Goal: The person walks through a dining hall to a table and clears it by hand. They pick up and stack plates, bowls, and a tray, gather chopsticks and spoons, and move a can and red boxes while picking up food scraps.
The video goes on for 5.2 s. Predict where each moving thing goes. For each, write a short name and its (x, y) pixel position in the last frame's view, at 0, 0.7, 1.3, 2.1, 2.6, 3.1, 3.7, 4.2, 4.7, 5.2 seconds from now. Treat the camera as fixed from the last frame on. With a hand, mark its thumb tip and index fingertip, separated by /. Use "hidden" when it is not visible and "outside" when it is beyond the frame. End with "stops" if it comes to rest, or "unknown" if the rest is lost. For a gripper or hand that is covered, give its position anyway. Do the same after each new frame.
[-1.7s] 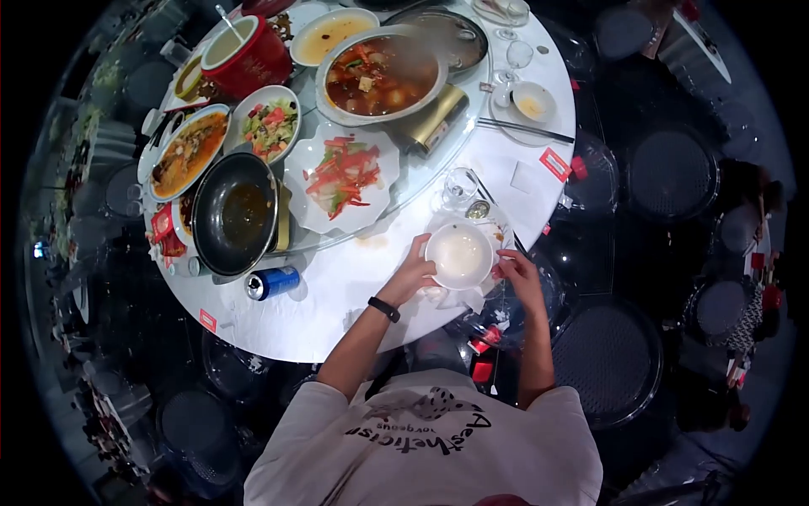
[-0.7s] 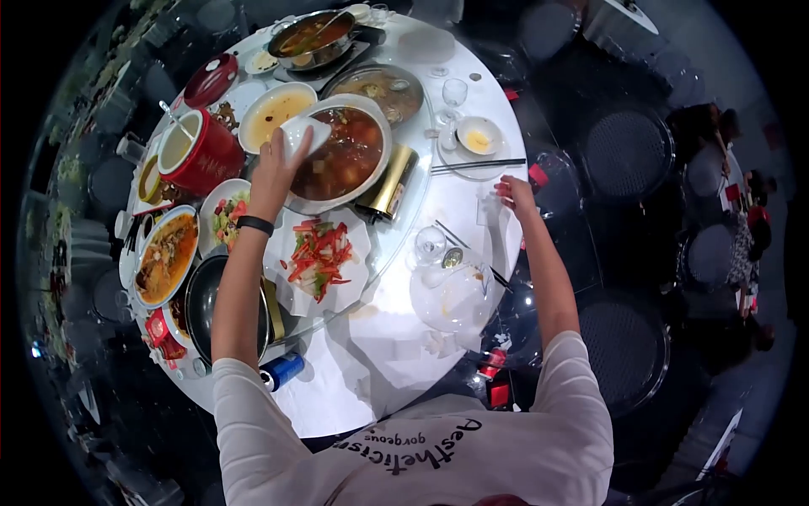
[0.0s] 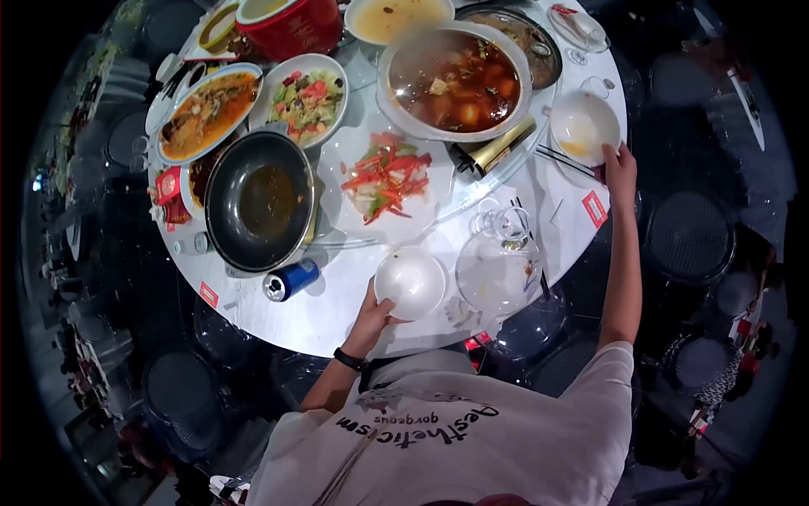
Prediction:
small white bowl: (410, 283) (390, 296) stops
small white bowl with yellow residue: (584, 128) (470, 182) (392, 292) stops
white plate with blue motif: (498, 272) (498, 272) (498, 272) (498, 272) (498, 272) (500, 289) (403, 351) (249, 405) (208, 366) (226, 370)
black chopsticks: (531, 247) (531, 247) (531, 247) (531, 247) (530, 233) (545, 207) (545, 195) stops
white ceramic spoon: (496, 251) (496, 251) (496, 251) (401, 293) stops
clear wine glass: (508, 224) (508, 224) (508, 224) (508, 224) (508, 224) (508, 224) (516, 252) (188, 324) (189, 274) (191, 252)
left hand: (394, 300)/(388, 269) (371, 310)/(370, 290) (369, 301)/(361, 278) (385, 329)/(379, 315) (464, 289)/(463, 272) (477, 302)/(472, 283) (363, 388)/(351, 354) (251, 432)/(240, 420) (202, 393)/(196, 381) (210, 389)/(206, 366)
right hand: (604, 150)/(618, 132) (490, 203)/(496, 192) (463, 290)/(471, 277) (439, 310)/(432, 298) (552, 269)/(559, 260) (540, 239)/(553, 231) (506, 278)/(528, 218) (197, 375)/(154, 321) (170, 264)/(160, 254) (147, 360)/(134, 353)

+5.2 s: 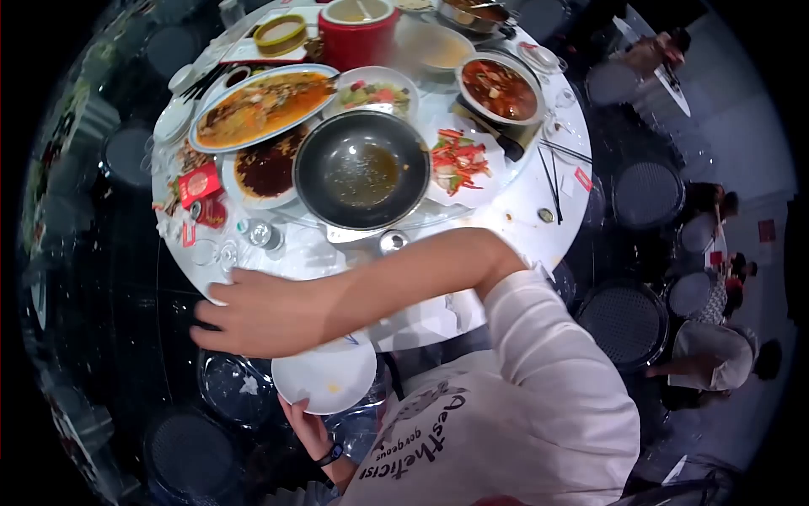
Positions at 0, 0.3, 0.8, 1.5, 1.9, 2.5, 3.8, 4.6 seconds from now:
white plate with blue motif: (324, 371) (364, 356) (417, 353) (439, 332) (454, 330) (448, 339) (415, 310) (384, 292)
white plate with yellow stain: (561, 140) (561, 140) (561, 140) (561, 140) (561, 140) (560, 143) (565, 226) (427, 334)
black chopsticks: (552, 183) (552, 183) (552, 183) (550, 179) (575, 158) (586, 146) (605, 203) (473, 301)
black chopsticks: (565, 151) (565, 151) (569, 148) (555, 188) (576, 157) (587, 145) (606, 203) (473, 302)
white ceramic spoon: (551, 126) (551, 126) (551, 126) (551, 126) (551, 126) (551, 126) (548, 220) (392, 337)
brown food scraps: (557, 127) (557, 127) (557, 127) (557, 127) (557, 127) (557, 127) (549, 210) (402, 322)
left hand: (304, 400)/(287, 377) (347, 394)/(320, 369) (414, 401)/(392, 388) (438, 386)/(426, 375) (456, 377)/(429, 369) (454, 385)/(422, 380) (411, 347)/(404, 343) (393, 316)/(382, 314)
right hand: (242, 333)/(216, 322) (541, 169)/(536, 158) (567, 151)/(569, 149) (555, 192)/(561, 189) (572, 166)/(572, 166) (582, 152)/(588, 156) (596, 236)/(596, 232) (468, 333)/(475, 327)

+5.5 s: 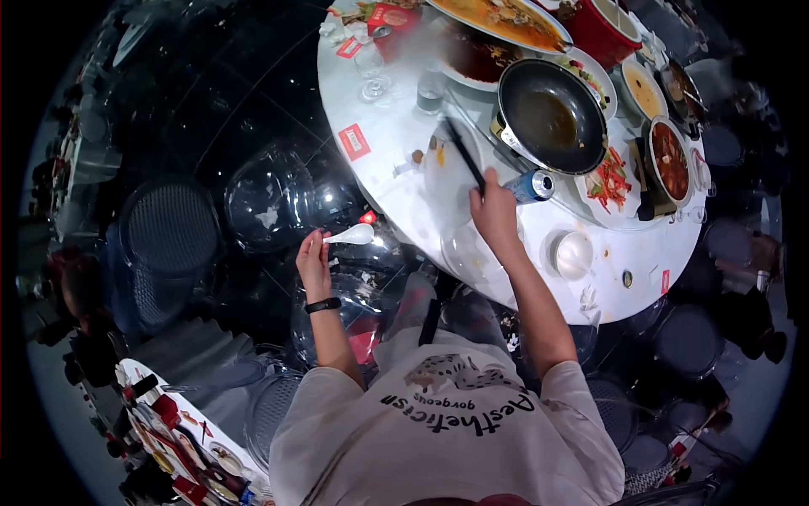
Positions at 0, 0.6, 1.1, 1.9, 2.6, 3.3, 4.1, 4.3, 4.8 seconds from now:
small white bowl: (570, 256) (570, 256) (570, 256) (570, 258) (578, 289) (456, 191) (444, 76) (400, 39) outside
small white bowl with yellow residue: (573, 254) (573, 254) (573, 254) (573, 256) (580, 287) (458, 184) (445, 71) (403, 34) outside
white plate with yellow stain: (454, 172) (484, 253) (498, 239) (500, 245) (461, 233) (226, 45) outside outside outside
black chopsticks: (465, 157) (534, 246) (527, 265) (595, 283) (602, 307) (505, 189) (504, 79) (450, 40) outside
black chopsticks: (465, 157) (531, 250) (527, 265) (595, 283) (602, 307) (505, 189) (504, 79) (450, 40) outside
white ceramic spoon: (574, 261) (574, 261) (574, 261) (574, 261) (534, 234) (464, 194) (452, 83) (409, 45) outside
white ceramic spoon: (353, 235) (366, 247) (536, 252) (576, 256) (535, 222) (457, 167) (443, 35) outside outside
left hand: (315, 233)/(318, 228) (330, 252)/(334, 248) (502, 259)/(503, 255) (519, 283)/(512, 275) (426, 234)/(424, 216) (202, 77)/(199, 73) outside outside outside
right hand: (475, 194)/(482, 186) (513, 276)/(517, 268) (510, 276)/(508, 280) (586, 280)/(578, 281) (583, 306)/(579, 312) (476, 198)/(480, 206) (447, 79)/(459, 97) (399, 43)/(408, 59) outside

